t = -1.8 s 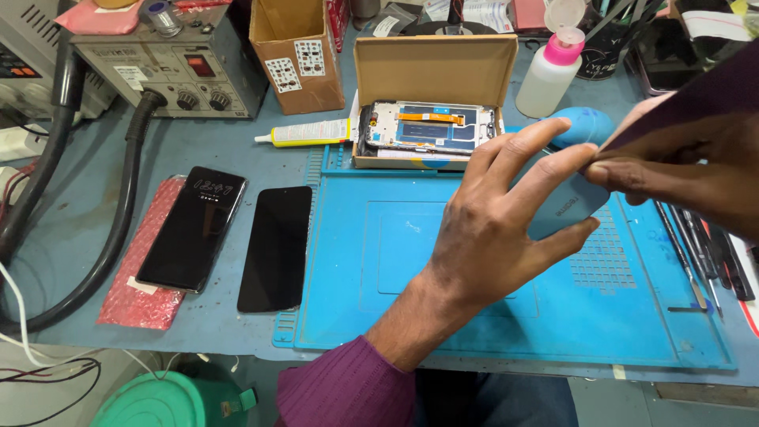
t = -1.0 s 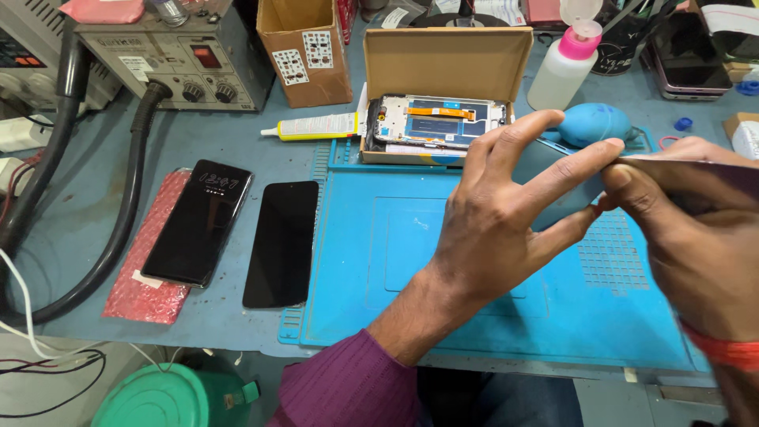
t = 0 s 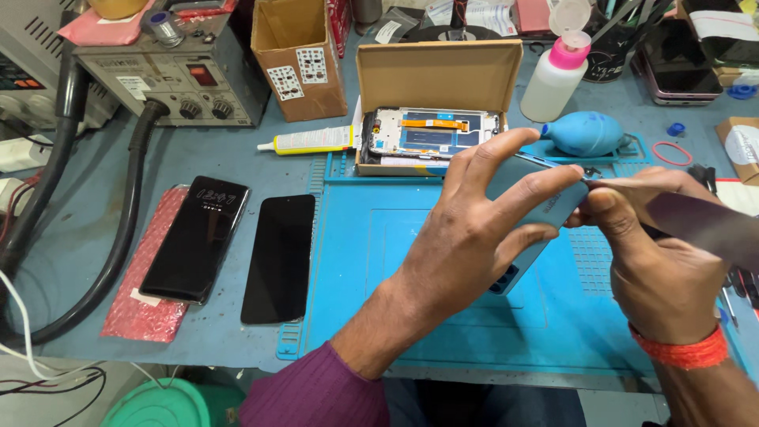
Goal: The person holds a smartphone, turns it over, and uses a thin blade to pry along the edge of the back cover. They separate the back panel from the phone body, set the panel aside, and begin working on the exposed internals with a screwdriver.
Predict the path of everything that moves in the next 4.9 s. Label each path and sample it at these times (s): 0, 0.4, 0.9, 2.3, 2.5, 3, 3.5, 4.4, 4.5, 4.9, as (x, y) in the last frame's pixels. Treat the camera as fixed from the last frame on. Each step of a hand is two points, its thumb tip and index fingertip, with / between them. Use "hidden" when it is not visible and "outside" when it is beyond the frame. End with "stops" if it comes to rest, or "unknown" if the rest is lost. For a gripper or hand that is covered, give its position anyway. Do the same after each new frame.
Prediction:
light blue smartphone body: (534, 211) (530, 216) (518, 228) (505, 256) (506, 255) (504, 253) (498, 245) (485, 228) (490, 227) (493, 224)
phone back cover, blue with grey inside: (538, 216) (533, 219) (520, 233) (528, 241) (533, 238) (533, 234) (530, 232) (530, 226) (531, 222) (528, 219)
thin flat metal pry blade: (685, 216) (675, 243) (662, 259) hidden (589, 307) stops
left hand: (551, 237)/(569, 181) (549, 233)/(556, 182) (516, 222)/(526, 166) (533, 308)/(521, 232) (537, 301)/(524, 233) (529, 299)/(515, 235) (519, 282)/(512, 225) (499, 267)/(514, 198) (505, 264)/(515, 180) (513, 282)/(465, 153)
right hand: (598, 196)/(601, 191) (573, 214)/(579, 220) (556, 228)/(557, 228) (547, 274)/(543, 279) (555, 265)/(552, 272) (562, 254)/(552, 259) (574, 235)/(557, 243) (596, 215)/(572, 218) (595, 213)/(573, 218) (582, 218)/(557, 221)

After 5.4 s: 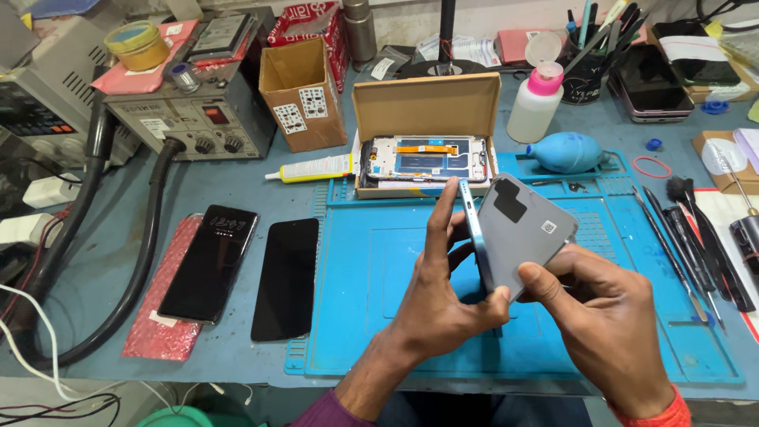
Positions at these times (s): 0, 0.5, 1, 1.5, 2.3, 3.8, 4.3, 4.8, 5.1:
light blue smartphone body: (478, 243) (470, 241) (467, 241) (467, 242) (463, 232) (409, 246) (409, 245) (434, 248) (439, 246)
phone back cover, blue with grey inside: (519, 235) (518, 233) (515, 229) (517, 230) (503, 223) (440, 250) (439, 245) (450, 234) (453, 232)
left hand: (506, 296)/(450, 177) (493, 294)/(445, 172) (492, 289)/(440, 170) (491, 289)/(441, 170) (490, 294)/(433, 178) (452, 289)/(455, 234) (455, 286)/(442, 229) (478, 291)/(420, 204) (485, 284)/(407, 198)
right hand: (529, 273)/(529, 280) (530, 264)/(528, 277) (530, 257)/(527, 271) (534, 253)/(533, 269) (515, 245)/(516, 262) (457, 345)/(472, 259) (477, 328)/(494, 282) (495, 318)/(485, 307) (497, 308)/(490, 299)

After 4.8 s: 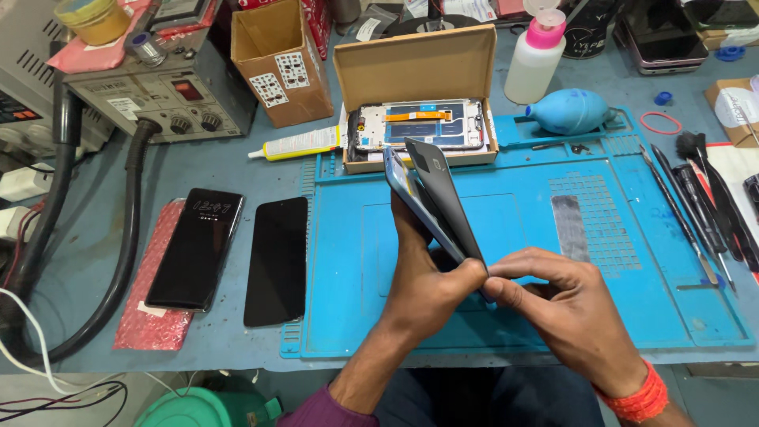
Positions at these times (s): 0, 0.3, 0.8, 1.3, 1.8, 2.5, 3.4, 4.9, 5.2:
phone back cover, blue with grey inside: (446, 204) (449, 202) (452, 194) (451, 194) (450, 195) (454, 203) (458, 198) (493, 195) (492, 200)
left hand: (477, 262)/(413, 174) (483, 254)/(399, 168) (488, 250)/(392, 159) (486, 245)/(388, 159) (485, 247)/(390, 161) (477, 249)/(409, 166) (470, 251)/(408, 163) (431, 257)/(448, 222) (422, 255)/(443, 239)
right hand: (495, 289)/(485, 278) (497, 279)/(489, 269) (499, 270)/(496, 264) (500, 266)/(498, 263) (501, 266)/(498, 260) (504, 259)/(500, 256) (512, 249)/(508, 247) (551, 227)/(548, 210) (551, 233)/(538, 218)

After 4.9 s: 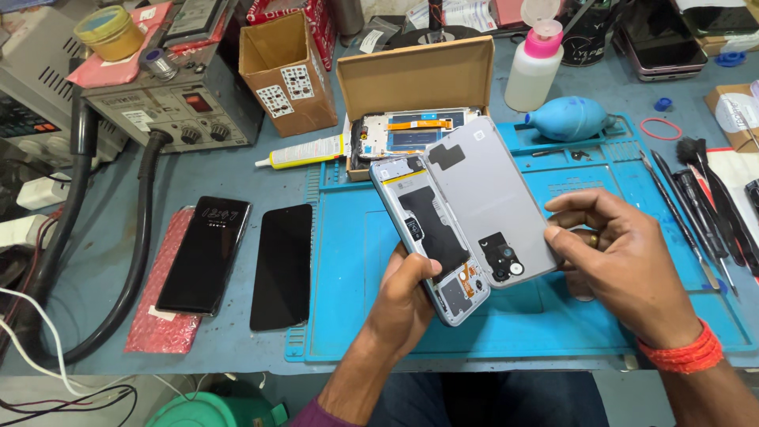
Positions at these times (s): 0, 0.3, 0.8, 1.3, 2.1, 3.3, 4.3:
light blue smartphone body: (429, 237) (428, 240) (428, 243) (428, 244) (457, 249) (464, 235) (464, 230)
phone back cover, blue with grey inside: (493, 202) (493, 207) (495, 217) (496, 217) (545, 237) (555, 222) (564, 219)
left hand: (432, 263)/(449, 228) (424, 261)/(445, 245) (419, 261)/(452, 247) (415, 261)/(452, 242) (486, 265)/(467, 222) (487, 249)/(459, 197) (483, 234)/(467, 166)
right hand: (551, 233)/(548, 216) (551, 239)/(538, 224) (548, 249)/(531, 236) (548, 250)/(533, 236) (509, 248)/(508, 232) (518, 231)/(518, 220) (531, 223)/(526, 205)

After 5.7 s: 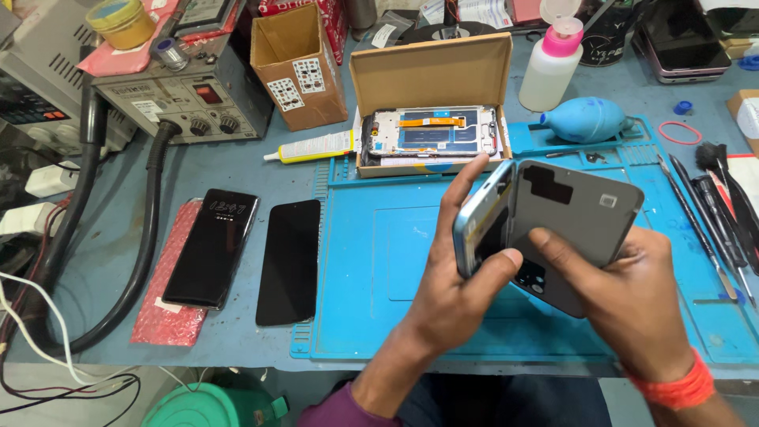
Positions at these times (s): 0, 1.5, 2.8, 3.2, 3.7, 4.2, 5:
light blue smartphone body: (486, 225) (488, 271) (488, 269) (490, 265) (465, 266) (441, 268) (434, 269)
phone back cover, blue with grey inside: (572, 235) (569, 238) (576, 228) (578, 224) (590, 231) (604, 243) (679, 227)
left hand: (512, 257)/(480, 162) (513, 304)/(480, 227) (510, 301)/(480, 224) (505, 298)/(481, 217) (477, 293)/(435, 208) (439, 277)/(386, 195) (424, 268)/(372, 194)
right hand: (544, 239)/(539, 227) (536, 236)/(539, 235) (545, 224)/(547, 220) (548, 220)/(549, 215) (571, 212)/(574, 212) (607, 214)/(603, 201) (697, 204)/(723, 174)

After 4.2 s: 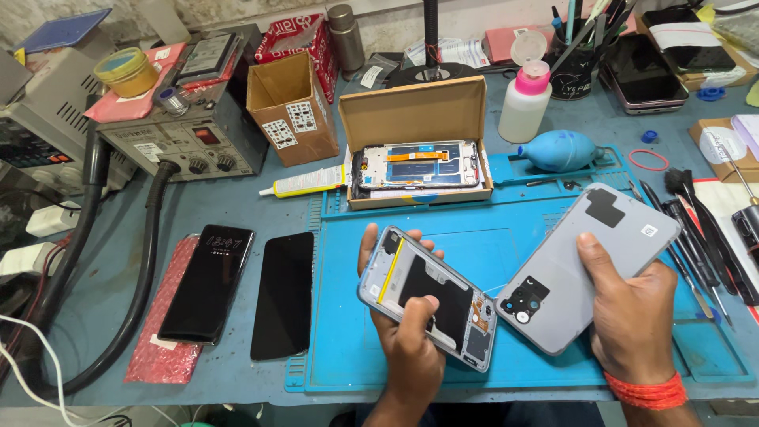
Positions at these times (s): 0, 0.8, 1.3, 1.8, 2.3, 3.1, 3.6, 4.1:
light blue smartphone body: (429, 298) (423, 299) (438, 294) (438, 317) (441, 328) stops
phone back cover, blue with grey inside: (587, 268) (654, 251) (649, 251) (639, 252) (639, 254) (588, 272) (580, 287) (548, 314)
left hand: (428, 307)/(376, 228) (413, 298)/(363, 227) (424, 268)/(371, 249) (343, 292)/(325, 262) (410, 334)/(390, 277) (486, 317)/(481, 314) (461, 317)/(451, 325) (465, 303)/(461, 317)
right hand: (587, 240)/(583, 227) (668, 229)/(690, 201) (705, 235)/(692, 206) (693, 235)/(681, 204) (694, 235)/(676, 205) (624, 249)/(597, 228) (607, 255)/(580, 245) (569, 272)/(542, 280)

